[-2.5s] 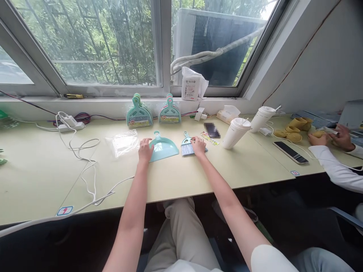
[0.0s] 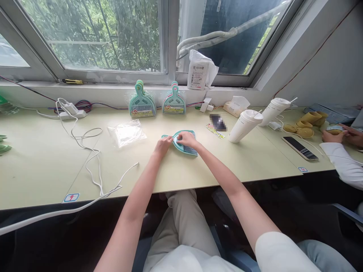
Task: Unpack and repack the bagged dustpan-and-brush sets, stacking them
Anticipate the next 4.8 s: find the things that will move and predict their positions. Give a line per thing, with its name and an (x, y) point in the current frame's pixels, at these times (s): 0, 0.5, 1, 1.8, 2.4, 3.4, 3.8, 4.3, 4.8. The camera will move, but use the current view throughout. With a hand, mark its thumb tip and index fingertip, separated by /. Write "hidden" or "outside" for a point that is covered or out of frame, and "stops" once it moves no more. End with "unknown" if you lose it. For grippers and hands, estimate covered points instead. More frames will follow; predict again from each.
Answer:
teal dustpan: (184, 144) (180, 137) (168, 133) (165, 132) (167, 129) (170, 130) (169, 131) (174, 129) (180, 125)
small teal hand brush: (186, 146) (180, 139) (170, 136) (167, 135) (169, 131) (171, 131) (171, 131) (175, 129) (182, 126)
colorful paper label: (216, 132) (216, 132) (219, 131) (190, 125) (176, 134) (177, 134) (177, 134) (181, 133) (188, 129)
clear plastic bag: (127, 134) (127, 134) (127, 134) (127, 134) (127, 134) (127, 134) (127, 134) (126, 135) (161, 146)
left hand: (167, 142)/(173, 142) (174, 135)/(170, 129) (163, 130)/(163, 130) (160, 131)/(159, 129) (166, 136)/(162, 130) (171, 138)/(167, 127) (171, 138)/(168, 128) (152, 133)/(145, 123) (149, 137)/(155, 135)
right hand: (178, 142)/(178, 140) (173, 133)/(171, 130) (204, 132)/(202, 127) (189, 126)/(185, 127) (168, 139)/(169, 130) (178, 133)/(179, 132) (178, 134)/(179, 132) (182, 132)/(183, 130) (188, 130)/(189, 128)

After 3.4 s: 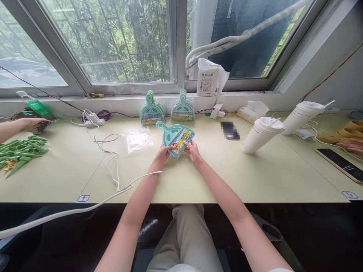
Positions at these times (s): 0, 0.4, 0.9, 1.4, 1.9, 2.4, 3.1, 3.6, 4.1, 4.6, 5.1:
teal dustpan: (175, 138) (175, 139) (180, 137) (187, 133) (187, 135) (183, 143) (178, 143) (177, 136) (181, 133) (184, 132) (177, 135)
small teal hand brush: (177, 139) (177, 140) (181, 138) (188, 134) (188, 136) (185, 143) (179, 143) (179, 137) (183, 134) (185, 133) (179, 136)
colorful paper label: (181, 143) (180, 143) (185, 142) (193, 138) (192, 139) (190, 144) (182, 146) (183, 140) (186, 140) (189, 139) (183, 141)
clear plastic bag: (138, 140) (138, 140) (136, 142) (168, 153) (164, 145) (156, 141) (169, 133) (175, 129) (180, 130) (184, 130) (177, 133)
left hand: (176, 147)/(173, 135) (175, 146)/(173, 136) (158, 140)/(152, 131) (156, 144)/(161, 142) (172, 151)/(174, 148) (162, 149)/(165, 144) (170, 145)/(176, 141) (158, 134)/(163, 132) (175, 141)/(178, 137) (179, 143)/(161, 131) (175, 143)/(176, 140)
right hand: (184, 142)/(185, 140) (184, 142)/(185, 140) (188, 141)/(189, 138) (195, 138)/(196, 136) (195, 139)/(196, 136) (192, 144)/(192, 141) (184, 144)/(184, 141) (186, 140)/(186, 140) (188, 140)/(188, 138) (190, 138)/(191, 137) (183, 141)/(185, 140)

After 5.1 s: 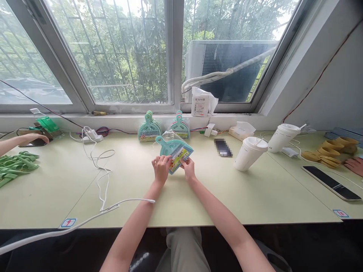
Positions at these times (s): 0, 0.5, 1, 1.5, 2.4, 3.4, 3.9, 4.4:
teal dustpan: (174, 152) (174, 152) (171, 157) (168, 158) (169, 157) (178, 149) (180, 150) (170, 154)
clear plastic bag: (174, 150) (174, 151) (171, 156) (168, 157) (169, 157) (178, 150) (180, 152) (171, 157)
left hand: (172, 160)/(172, 157) (173, 162)/(177, 159) (175, 164)/(179, 158) (174, 162)/(177, 152) (176, 165)/(186, 157) (174, 157)/(173, 151) (177, 161)/(177, 156) (165, 160)/(166, 157)
right hand: (180, 158)/(181, 157) (181, 159)/(182, 157) (178, 160)/(178, 158) (176, 162)/(176, 159) (177, 161)/(178, 159) (185, 156)/(186, 154) (185, 156)/(186, 154) (196, 156)/(192, 148)

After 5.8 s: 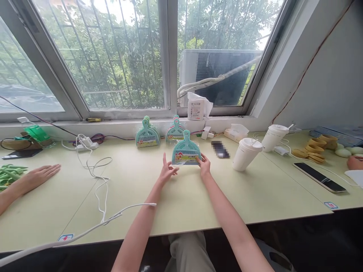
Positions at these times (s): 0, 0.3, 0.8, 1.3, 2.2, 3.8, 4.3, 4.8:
teal dustpan: (187, 151) (186, 154) (182, 155) (176, 142) (174, 133) (175, 138) (173, 134) (172, 135)
small teal hand brush: (187, 153) (186, 155) (183, 156) (176, 144) (174, 134) (175, 139) (173, 136) (172, 137)
colorful paper label: (186, 159) (187, 162) (184, 162) (176, 149) (174, 139) (174, 144) (171, 140) (172, 141)
clear plastic bag: (187, 152) (186, 154) (183, 156) (176, 143) (174, 133) (175, 138) (173, 134) (172, 135)
left hand: (179, 166)/(165, 153) (174, 164)/(169, 154) (172, 165)/(162, 153) (164, 150)/(165, 144) (166, 141)/(164, 135) unknown
right hand: (196, 157)/(199, 153) (197, 158)/(200, 154) (194, 158)/(198, 156) (181, 152)/(185, 142) (182, 138)/(187, 133) (181, 149)/(174, 141) (183, 139)/(177, 131) (185, 141)/(177, 131)

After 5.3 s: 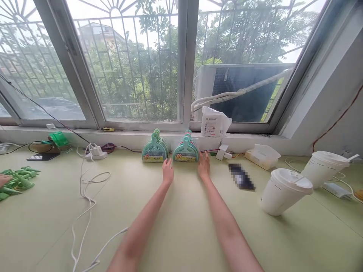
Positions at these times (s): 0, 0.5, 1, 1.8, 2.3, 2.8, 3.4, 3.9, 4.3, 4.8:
teal dustpan: (154, 150) (154, 150) (154, 150) (154, 150) (154, 150) (154, 150) (154, 150) (154, 150) (156, 152) (157, 176)
small teal hand brush: (154, 153) (154, 153) (154, 153) (154, 153) (154, 153) (154, 153) (154, 153) (154, 153) (156, 154) (157, 179)
colorful paper label: (153, 159) (153, 159) (153, 159) (153, 159) (153, 159) (153, 159) (153, 159) (153, 159) (155, 161) (156, 185)
clear plastic bag: (154, 150) (154, 150) (154, 150) (154, 150) (154, 150) (154, 150) (154, 150) (154, 150) (156, 151) (157, 176)
left hand: (172, 167)/(172, 158) (176, 158)/(175, 158) (177, 154)/(177, 158) (177, 158)/(177, 158) (182, 160)/(175, 151) (178, 160)/(174, 152) (177, 158)/(175, 157) (161, 155)/(155, 152) (149, 158)/(144, 157) (149, 183)/(151, 181)
right hand: (202, 163)/(200, 152) (199, 159)/(200, 159) (202, 155)/(202, 159) (195, 167)/(198, 161) (200, 161)/(200, 158) (201, 160)/(200, 158) (200, 160)/(202, 157) (205, 159)/(208, 156) (193, 178)/(188, 173) (189, 194)/(184, 187)

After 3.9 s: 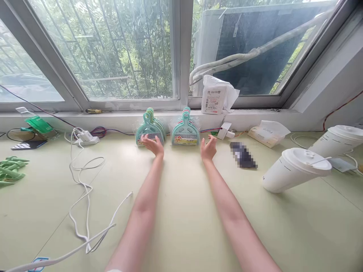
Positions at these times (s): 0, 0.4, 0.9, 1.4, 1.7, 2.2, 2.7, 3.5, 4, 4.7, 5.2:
teal dustpan: (149, 131) (151, 134) (152, 160) (188, 159) (188, 160) (192, 163) (186, 169) (179, 166) (192, 176) (195, 183) (180, 178)
small teal hand brush: (149, 134) (150, 137) (153, 163) (189, 161) (190, 162) (193, 165) (187, 171) (180, 172) (192, 181) (194, 187) (218, 184)
colorful paper label: (143, 142) (150, 143) (151, 173) (194, 178) (195, 181) (204, 181) (199, 187) (210, 176) (252, 193) (259, 198) (259, 198)
clear plastic bag: (149, 130) (151, 133) (152, 161) (188, 161) (189, 164) (190, 166) (161, 168) (144, 165) stops
left hand: (155, 137)/(148, 135) (143, 141)/(137, 140) (144, 169)/(146, 166) (184, 173)/(180, 166) (185, 180)/(184, 168) (174, 166)/(180, 169) (155, 165)/(159, 164) (169, 163)/(172, 161) (181, 168)/(184, 170) (187, 171)/(190, 175) (169, 169)/(170, 170)
right hand: (205, 140)/(208, 136) (191, 160)/(186, 155) (188, 177)/(182, 171) (200, 176)/(195, 179) (200, 172)/(201, 170) (203, 173)/(208, 169) (199, 176)/(203, 170) (209, 167)/(203, 173) (230, 170)/(218, 170) (201, 172)/(199, 177) (222, 173)/(220, 173)

